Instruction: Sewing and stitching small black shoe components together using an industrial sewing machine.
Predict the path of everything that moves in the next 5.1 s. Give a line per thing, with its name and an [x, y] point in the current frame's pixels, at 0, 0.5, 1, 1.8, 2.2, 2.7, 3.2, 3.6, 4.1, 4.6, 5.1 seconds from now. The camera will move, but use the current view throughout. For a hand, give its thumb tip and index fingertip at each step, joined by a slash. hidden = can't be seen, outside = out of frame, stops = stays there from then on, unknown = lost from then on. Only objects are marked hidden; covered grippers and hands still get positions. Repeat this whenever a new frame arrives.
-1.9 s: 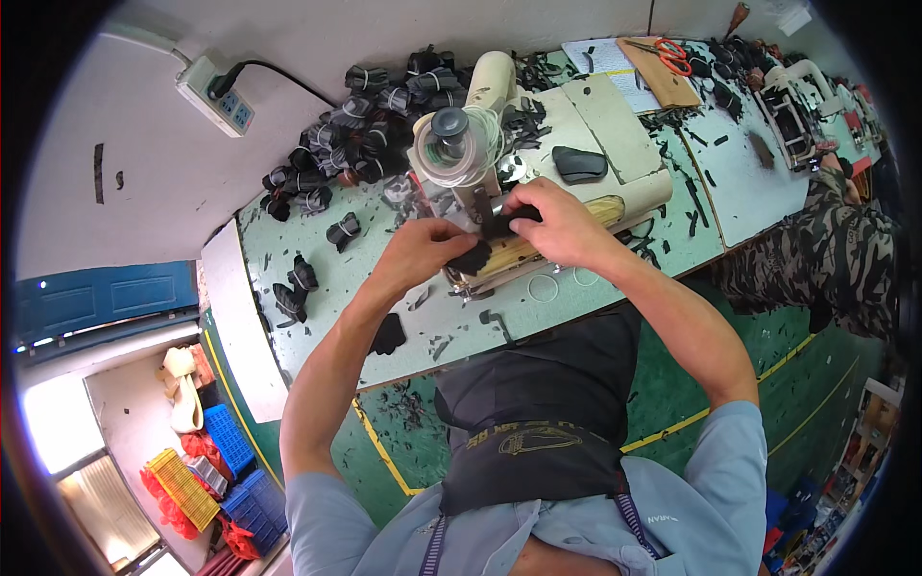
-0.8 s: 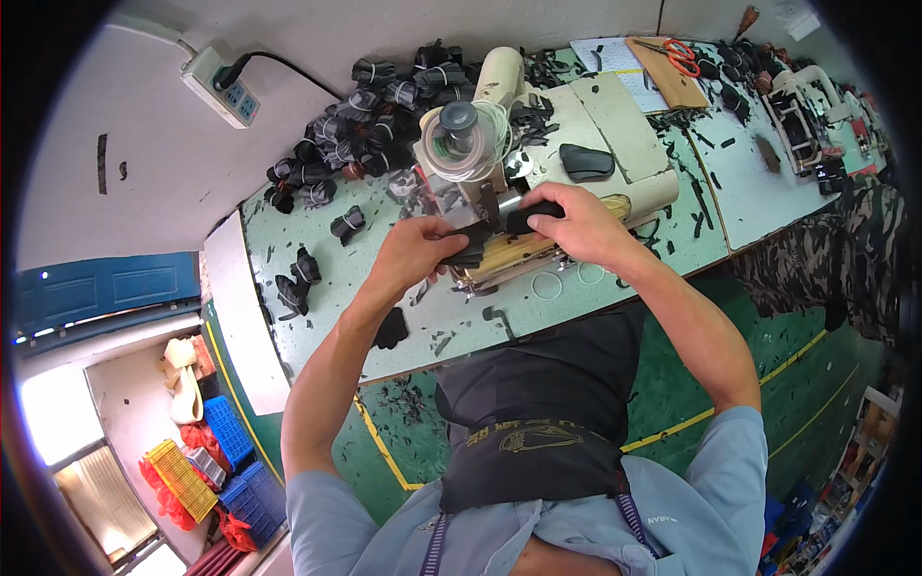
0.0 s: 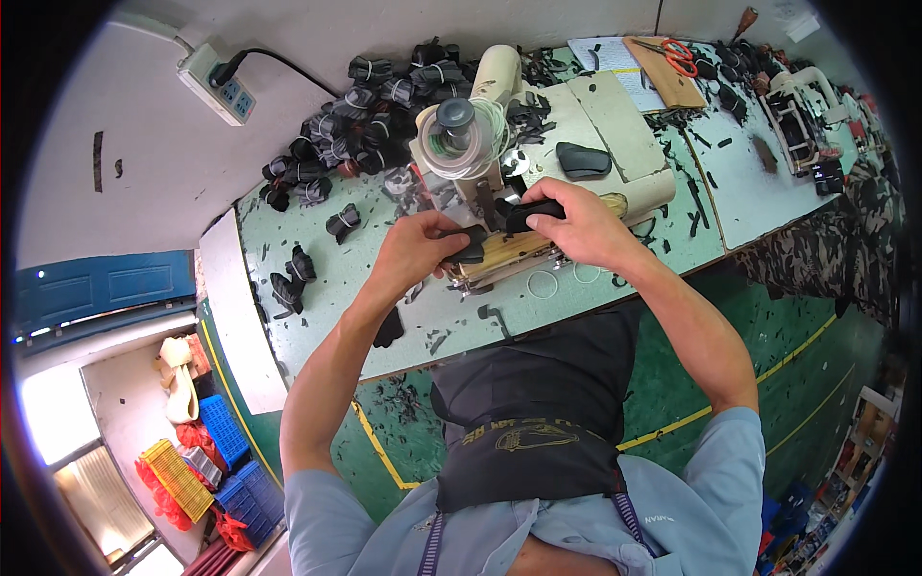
stack of black shoe pieces: [519, 217] [509, 224] [520, 221] [517, 214] [525, 251] [498, 264] [466, 248] [469, 246] [476, 250] [479, 249] [477, 243]
left hand: [464, 240]/[459, 238] [478, 235]/[473, 231] [464, 231]/[457, 230] [473, 234]/[469, 230] [541, 290]/[517, 240] [486, 293]/[489, 244] [463, 241]/[459, 245] [469, 237]/[472, 240] [475, 230]/[473, 235] stops
right hand: [534, 226]/[527, 208] [522, 224]/[514, 210] [523, 226]/[513, 213] [521, 221]/[513, 204] [522, 260]/[513, 232] [491, 282]/[466, 271] [521, 228]/[520, 209] [523, 219]/[521, 210] [516, 221]/[509, 210] stops

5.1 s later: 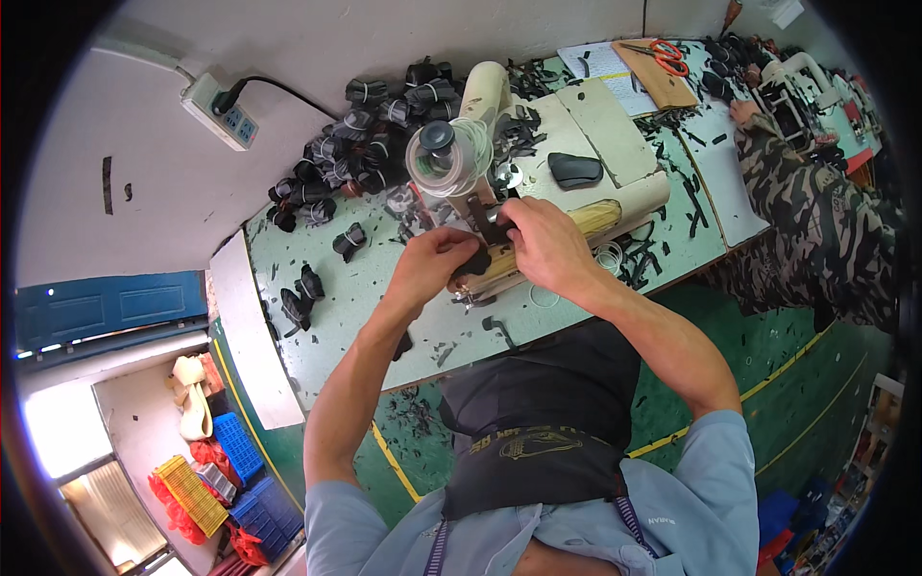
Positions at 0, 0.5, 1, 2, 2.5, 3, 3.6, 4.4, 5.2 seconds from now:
stack of black shoe pieces: [477, 255] [484, 253] [483, 250] [489, 249] [492, 242] [499, 246] [506, 239] [505, 233] [540, 209]
left hand: [474, 245]/[472, 249] [471, 246]/[470, 248] [471, 242]/[468, 240] [474, 248]/[470, 257] [469, 248]/[465, 251] [476, 243]/[473, 236] [479, 242]/[473, 237] [471, 249]/[469, 235] [449, 257]/[444, 240]
right hand: [515, 233]/[507, 222] [519, 234]/[511, 222] [514, 234]/[505, 222] [519, 237]/[508, 223] [522, 240]/[509, 218] [520, 240]/[511, 224] [522, 239]/[510, 224] [525, 236]/[514, 216] [553, 222]/[542, 197]

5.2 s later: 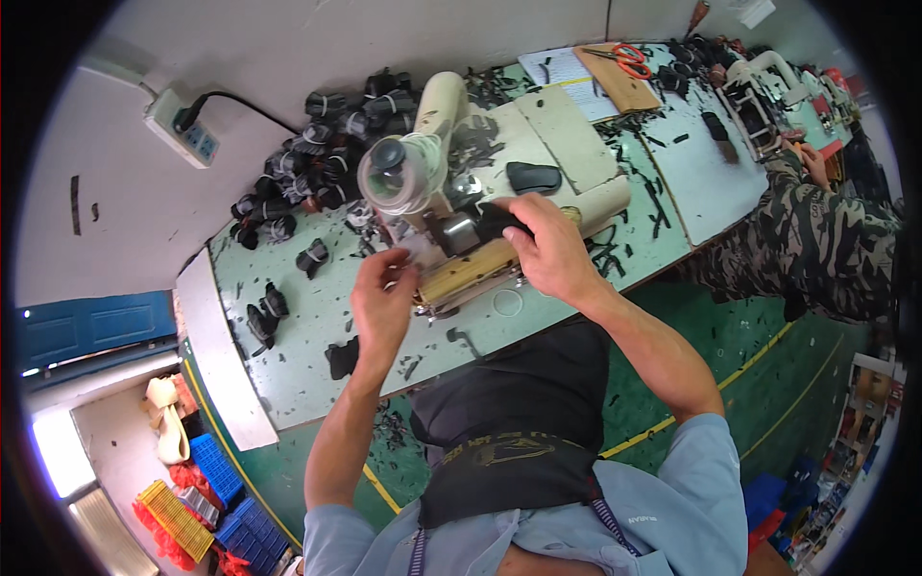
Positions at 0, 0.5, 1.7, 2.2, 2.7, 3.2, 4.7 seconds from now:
stack of black shoe pieces: [498, 220] [526, 172] [532, 166] stops
stack of black shoe pieces: [343, 357] [343, 357] [349, 359] [354, 362] [359, 364] [376, 357] [406, 343]
left hand: [410, 272]/[404, 255] [390, 312]/[383, 298] [344, 362]/[331, 359] [369, 358]/[360, 355] [372, 361]/[373, 351] [396, 365]/[386, 353] [415, 336]/[422, 311]
right hand: [512, 232]/[500, 207] [537, 191]/[548, 147] [435, 347]/[426, 337] [385, 355]/[379, 340] [385, 350]/[386, 342] [399, 360]/[392, 340] [426, 323]/[440, 312]

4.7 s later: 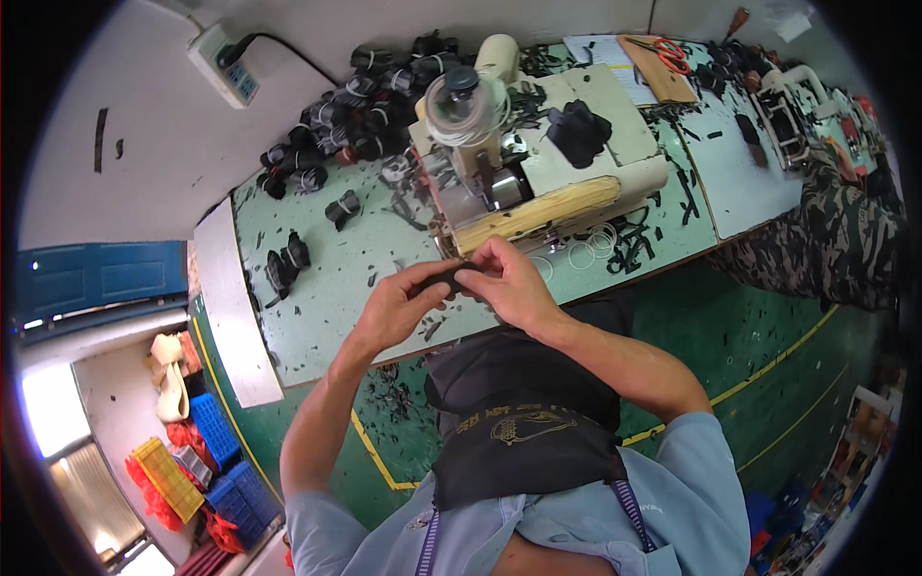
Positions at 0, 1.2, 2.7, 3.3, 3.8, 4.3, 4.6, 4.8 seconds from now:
stack of black shoe pieces: [448, 281] [465, 233] [479, 217] [497, 211] [502, 210] [513, 207] [505, 201] [518, 202]
left hand: [445, 290]/[454, 266] [463, 216]/[464, 225] [461, 212]/[458, 212] [461, 212]/[458, 208] [455, 215]/[451, 211] [451, 215]/[449, 213] [461, 212]/[462, 206] [456, 216]/[456, 209]
right hand: [458, 277]/[472, 269] [510, 200]/[504, 192] [525, 200]/[523, 185] [525, 205]/[522, 189] [525, 208]/[522, 196] [527, 209]/[524, 195] [518, 200]/[514, 184] [526, 204]/[521, 188]

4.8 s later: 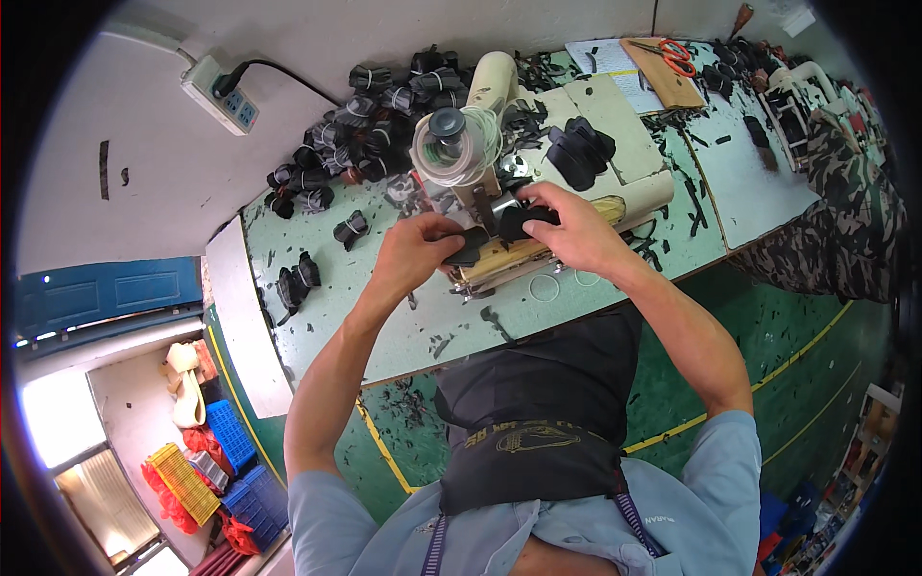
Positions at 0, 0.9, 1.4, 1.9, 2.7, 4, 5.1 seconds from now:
stack of black shoe pieces: [519, 225] [524, 222] [527, 235] [490, 265] [467, 257] [461, 254] [488, 243]
left hand: [458, 241]/[458, 232] [462, 239]/[462, 225] [499, 277]/[491, 250] [466, 288]/[469, 239] [469, 241]/[467, 250] [461, 242]/[459, 245] [474, 237]/[471, 238]
right hand: [526, 228]/[522, 211] [527, 227]/[523, 210] [533, 244]/[523, 218] [480, 290]/[459, 289] [521, 224]/[520, 209] [530, 231]/[519, 220] [519, 229]/[506, 207]

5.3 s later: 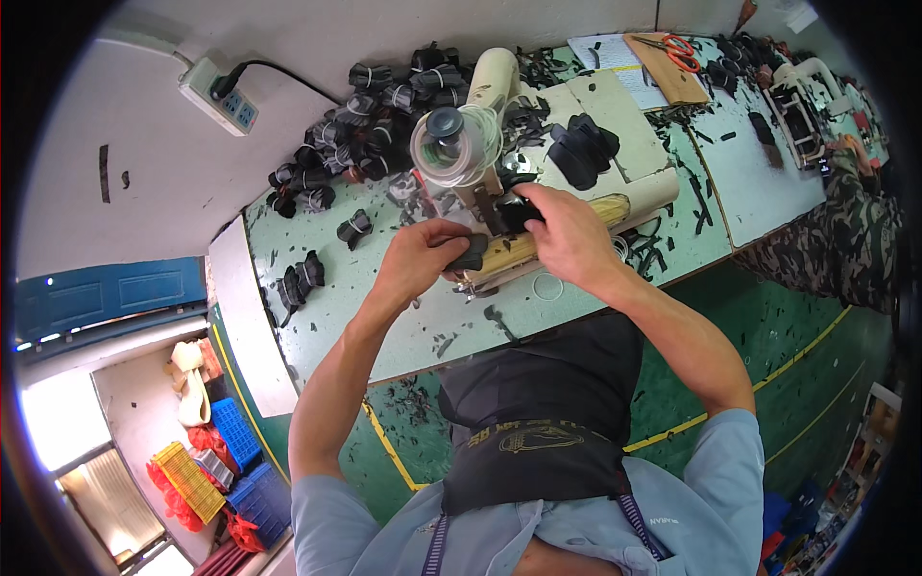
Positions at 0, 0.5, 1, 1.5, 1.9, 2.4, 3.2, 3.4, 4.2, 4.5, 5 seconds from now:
stack of black shoe pieces: [582, 151] [582, 151] [582, 151] [582, 151] [582, 151] [582, 151] [582, 151] [572, 144] [530, 285] [506, 335] [500, 368]
stack of black shoe pieces: [494, 230] [502, 226] [509, 224] [505, 227] [500, 230] [504, 225] [548, 167] [557, 160] [531, 284] [507, 334] [500, 367]
stack of rounded black leather pieces: hidden hidden hidden hidden hidden hidden hidden [574, 144] [531, 284] [507, 334] [500, 367]
left hand: [467, 240]/[467, 239] [465, 238]/[465, 232] [462, 245]/[463, 240] [468, 237]/[468, 233] [474, 236]/[470, 230] [470, 238]/[465, 223] [449, 254]/[445, 237] [443, 261]/[440, 244] [548, 301]/[561, 291] [521, 348]/[535, 338] [520, 378]/[526, 362]
right hand: [530, 222]/[522, 206] [533, 227]/[524, 209] [535, 230]/[525, 208] [529, 228]/[516, 204] [525, 230]/[511, 208] [527, 231]/[515, 210] [564, 192]/[562, 147] [571, 168]/[590, 114] [531, 323]/[553, 248] [530, 339]/[536, 289] [539, 315]/[537, 308]

